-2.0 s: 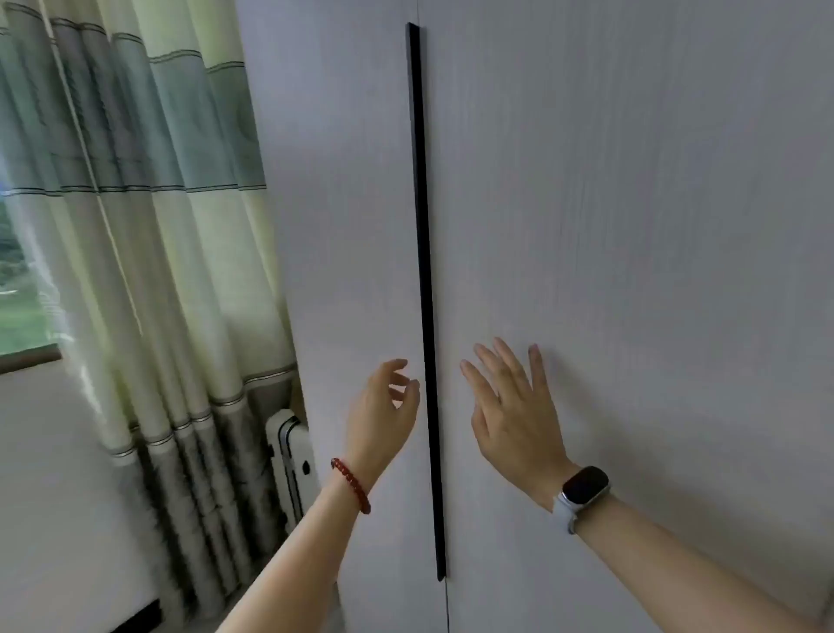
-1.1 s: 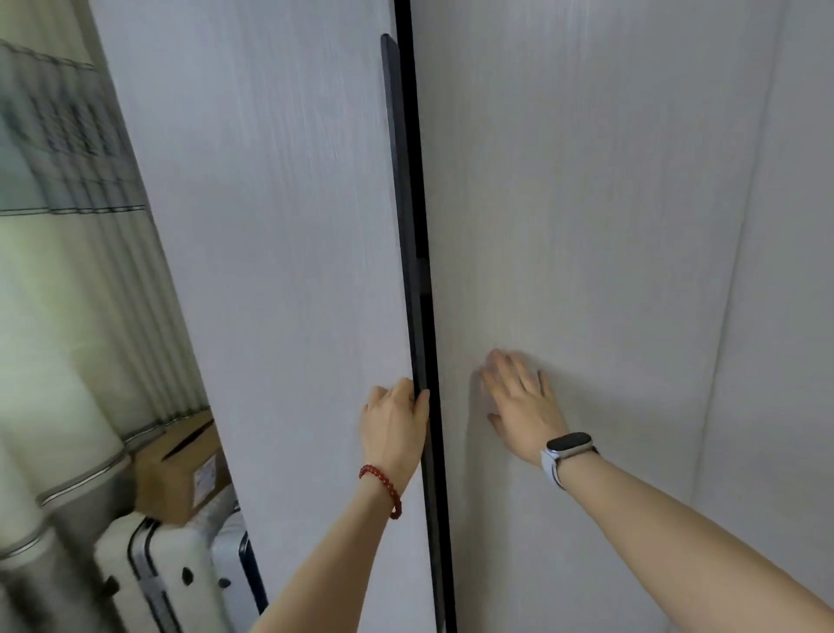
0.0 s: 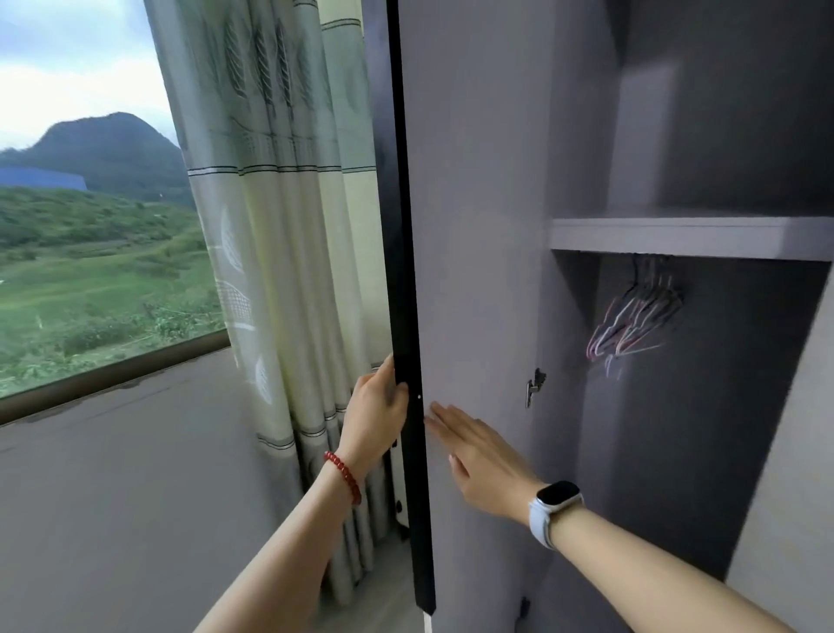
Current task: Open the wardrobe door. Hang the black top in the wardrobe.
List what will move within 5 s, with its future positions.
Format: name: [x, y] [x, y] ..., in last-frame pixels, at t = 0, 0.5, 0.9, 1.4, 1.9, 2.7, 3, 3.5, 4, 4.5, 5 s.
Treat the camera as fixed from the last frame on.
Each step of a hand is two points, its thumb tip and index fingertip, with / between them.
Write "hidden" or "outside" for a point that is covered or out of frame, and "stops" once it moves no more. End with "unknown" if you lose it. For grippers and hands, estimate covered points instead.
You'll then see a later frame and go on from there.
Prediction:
wardrobe door with long black handle: [476, 300] [574, 419] stops
plain wardrobe door without handle: [795, 496] [795, 496] [795, 496] outside outside hidden hidden hidden hidden hidden hidden
left hand: [399, 381]/[414, 346] [609, 411]/[604, 386] outside/[792, 275] outside outside unknown
right hand: [451, 447]/[425, 404] [734, 449]/[705, 437] outside outside outside unknown

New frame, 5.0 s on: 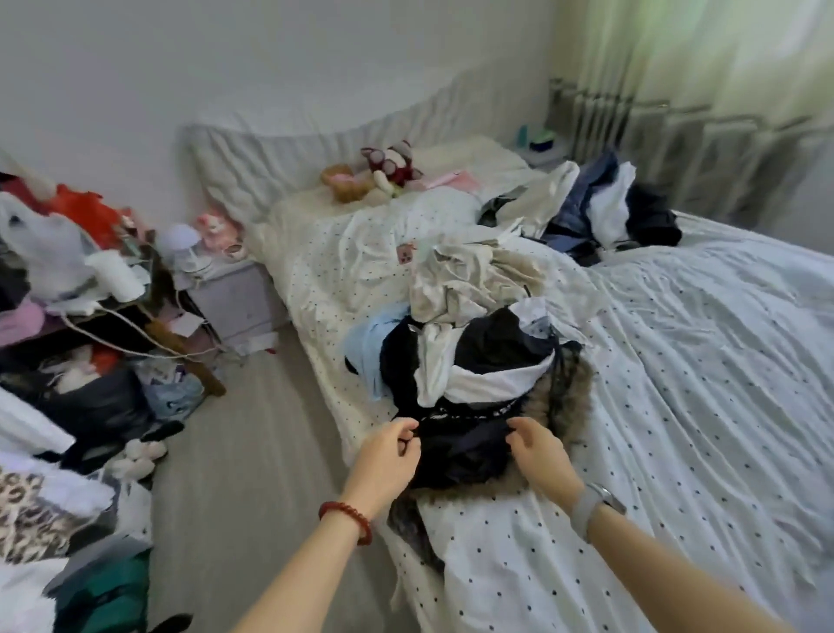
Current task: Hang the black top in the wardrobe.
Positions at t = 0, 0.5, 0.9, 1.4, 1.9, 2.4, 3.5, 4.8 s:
black top with star-patterned collar: [499, 342] [491, 331] [534, 227] [698, 290] outside hidden outside hidden
left hand: [416, 431]/[418, 415] [460, 331]/[464, 317] [525, 271]/[524, 238] [678, 227]/[692, 211] unknown
right hand: [513, 430]/[506, 417] [498, 338]/[524, 328] [606, 155]/[598, 149] outside outside unknown

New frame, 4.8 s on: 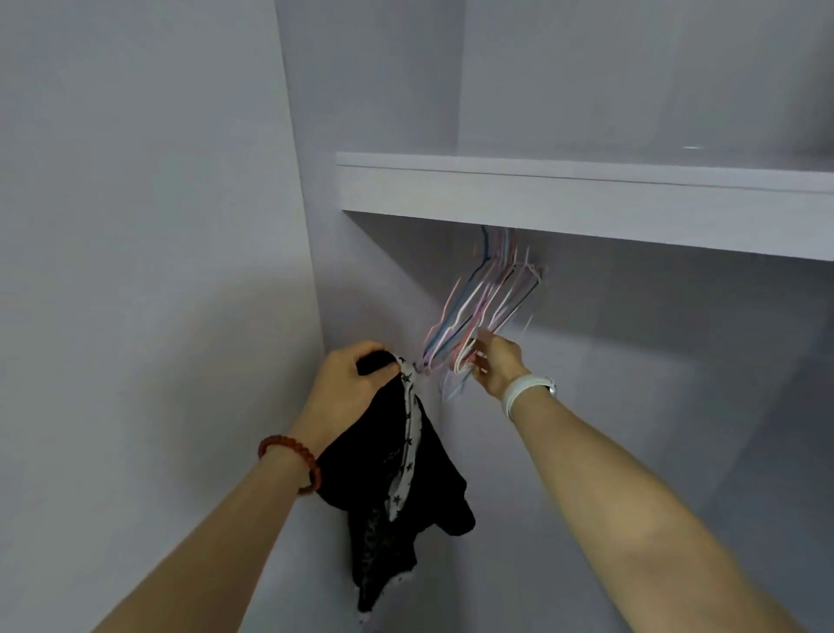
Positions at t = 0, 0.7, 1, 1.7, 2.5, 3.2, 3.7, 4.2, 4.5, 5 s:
black top with star-patterned collar: [388, 470] [427, 563] outside [472, 611] outside [448, 595] [423, 611] [413, 557] [483, 613] outside
white wire hanger: [493, 320] [595, 373] [634, 526] [709, 552] [606, 441] [541, 382] [517, 396] [537, 471] [514, 461] [575, 473]
left hand: [395, 364]/[397, 361] [402, 414]/[416, 417] [469, 451]/[453, 466] [493, 456]/[490, 465] [480, 443]/[467, 459] [440, 395]/[448, 400] [399, 406]/[403, 415] [330, 380]/[341, 389] [393, 444]/[393, 441] [457, 459]/[448, 479]
right hand: [474, 335]/[473, 339] [548, 411]/[555, 394] [598, 511]/[613, 517] [648, 524]/[676, 586] [661, 468]/[659, 475] [571, 405]/[581, 420] [579, 389]/[581, 405] [577, 447]/[569, 471] [507, 406]/[511, 430] [575, 405]/[572, 430]

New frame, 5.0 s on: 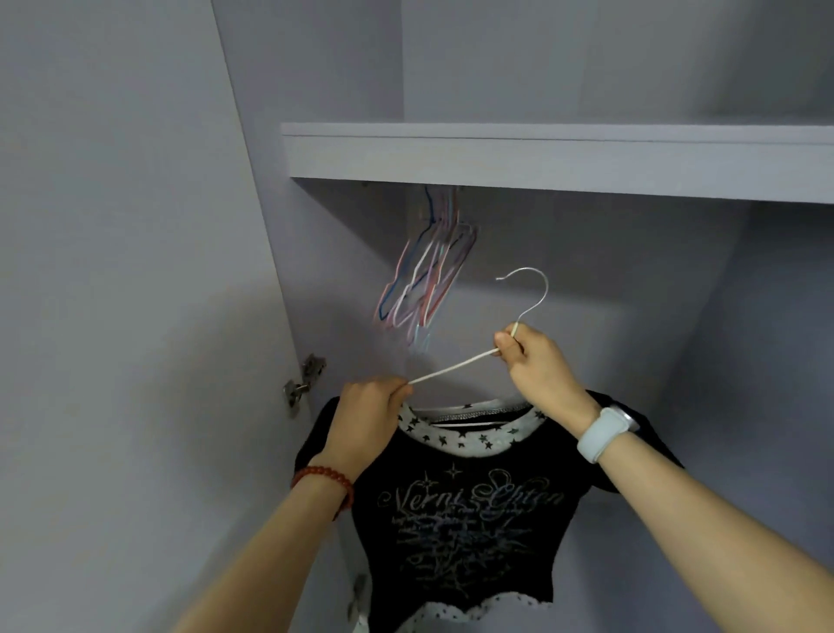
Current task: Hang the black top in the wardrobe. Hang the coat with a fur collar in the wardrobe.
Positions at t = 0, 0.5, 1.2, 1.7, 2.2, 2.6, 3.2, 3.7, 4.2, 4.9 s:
black top with star-patterned collar: [463, 516] [471, 496] [522, 521] [599, 556] [752, 439] [749, 395] [804, 397] stops
white wire hanger: [493, 378] [510, 378] [539, 388] [644, 396] [813, 300] [806, 284] outside hidden hidden hidden
left hand: [404, 383]/[399, 402] [417, 369]/[425, 382] [451, 379]/[463, 386] [566, 358]/[574, 321] [680, 272]/[744, 194] [682, 249]/[749, 174] [751, 380]/[751, 331] unknown
right hand: [497, 331]/[496, 350] [597, 418]/[587, 406] [745, 534]/[745, 494] [789, 503]/[783, 500] outside outside outside unknown

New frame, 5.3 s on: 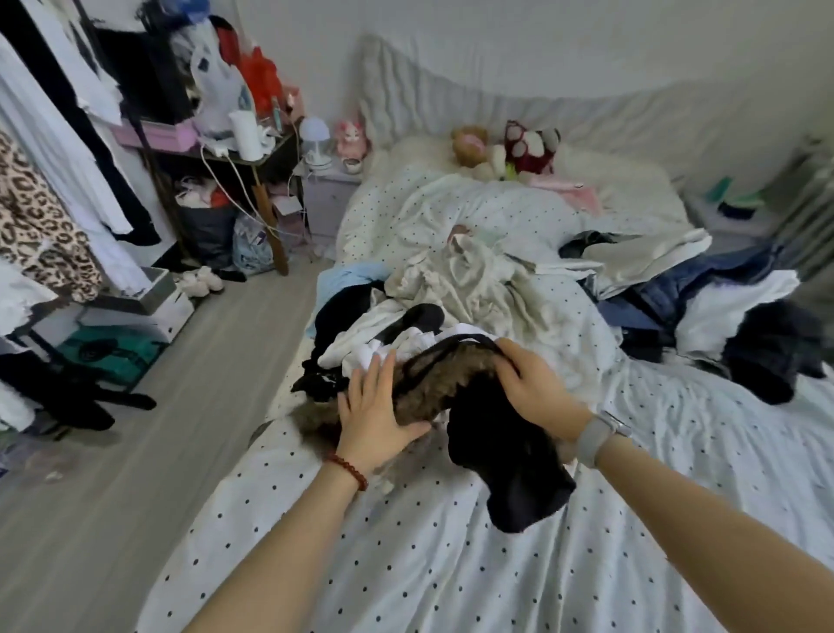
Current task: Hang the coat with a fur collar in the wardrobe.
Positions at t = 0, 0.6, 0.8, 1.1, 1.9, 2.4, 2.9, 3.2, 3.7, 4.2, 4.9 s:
black coat with fur collar: [469, 411] outside outside hidden hidden hidden hidden hidden hidden hidden hidden
left hand: [433, 418]/[392, 345] outside outside unknown
right hand: [494, 354]/[482, 363] outside unknown

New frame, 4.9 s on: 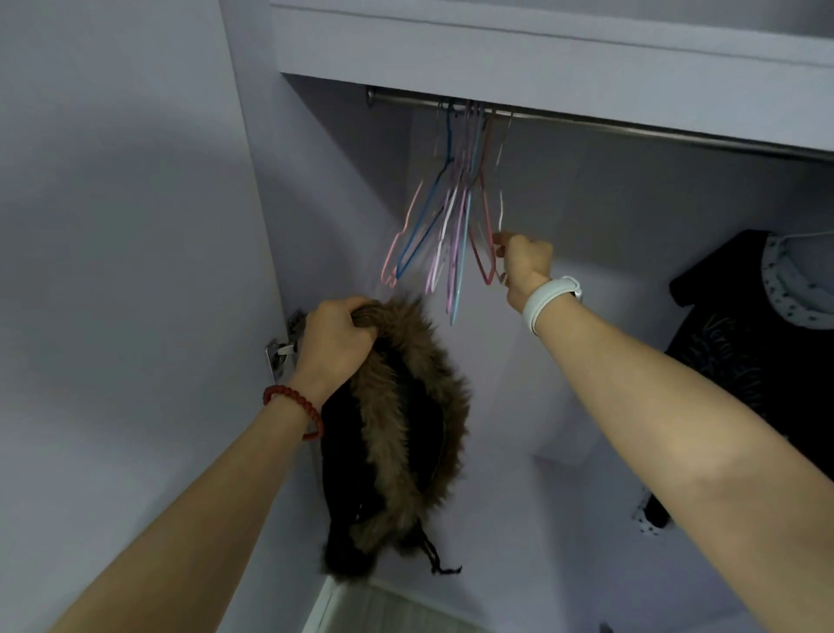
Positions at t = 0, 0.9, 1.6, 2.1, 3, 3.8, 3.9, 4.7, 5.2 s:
black coat with fur collar: [388, 431] [449, 529] [478, 520] [517, 488] [462, 475] [430, 490] [452, 454] [456, 474] [512, 472]
white wire hanger: [502, 215] [586, 411] [628, 455] [583, 429] [515, 333] [448, 375] [473, 361] [532, 360] [535, 382]
left hand: [363, 325]/[381, 302] [425, 416]/[435, 397] [455, 403]/[456, 388] [501, 372]/[532, 366] [379, 378]/[395, 367] [242, 395]/[258, 372] [255, 381]/[275, 353] [287, 369]/[289, 356] [463, 376]/[439, 352]
right hand: [498, 245]/[488, 242] [583, 417]/[580, 428] [664, 421]/[651, 440] [599, 347]/[626, 394] [605, 316]/[601, 341] [498, 287]/[489, 343] [476, 298]/[482, 348] [555, 289]/[549, 324] [532, 306]/[541, 333]

